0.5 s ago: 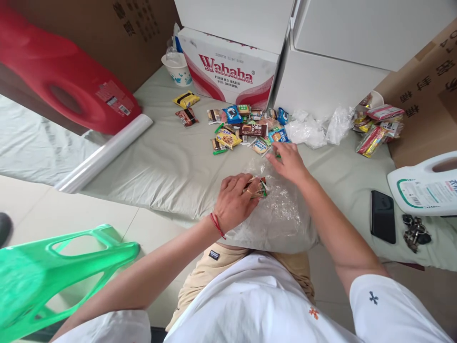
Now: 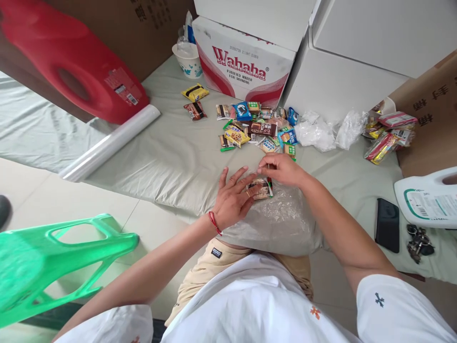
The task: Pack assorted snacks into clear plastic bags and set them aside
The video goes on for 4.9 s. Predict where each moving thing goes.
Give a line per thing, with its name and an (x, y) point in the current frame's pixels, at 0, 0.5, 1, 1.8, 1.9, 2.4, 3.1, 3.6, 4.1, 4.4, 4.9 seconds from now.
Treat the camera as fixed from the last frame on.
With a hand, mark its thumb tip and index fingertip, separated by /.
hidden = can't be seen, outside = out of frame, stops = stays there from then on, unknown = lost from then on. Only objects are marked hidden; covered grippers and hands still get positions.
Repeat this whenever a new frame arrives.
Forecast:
clear plastic wrap sheet: (271, 208) (255, 210) (252, 208) (254, 212) (256, 211) (267, 210) (282, 205) (282, 208) (281, 206) (281, 206) (267, 201)
left hand: (252, 196)/(263, 187) (236, 184)/(239, 173) (222, 182)/(217, 168) (218, 197)/(229, 200) (230, 189)/(240, 197) (250, 195)/(265, 196) (258, 203)/(270, 198) (258, 203)/(269, 199) (258, 201)/(273, 199) (253, 199)/(272, 199) (252, 199)/(267, 204)
right hand: (257, 170)/(260, 172) (260, 192)/(250, 187) (263, 193)/(251, 192) (264, 193)/(252, 194) (264, 193)/(251, 195) (270, 194)/(258, 197) (294, 169)/(288, 170) (293, 175)/(285, 171) (292, 222)/(296, 194) (283, 218)/(272, 211) (269, 178)/(262, 177)

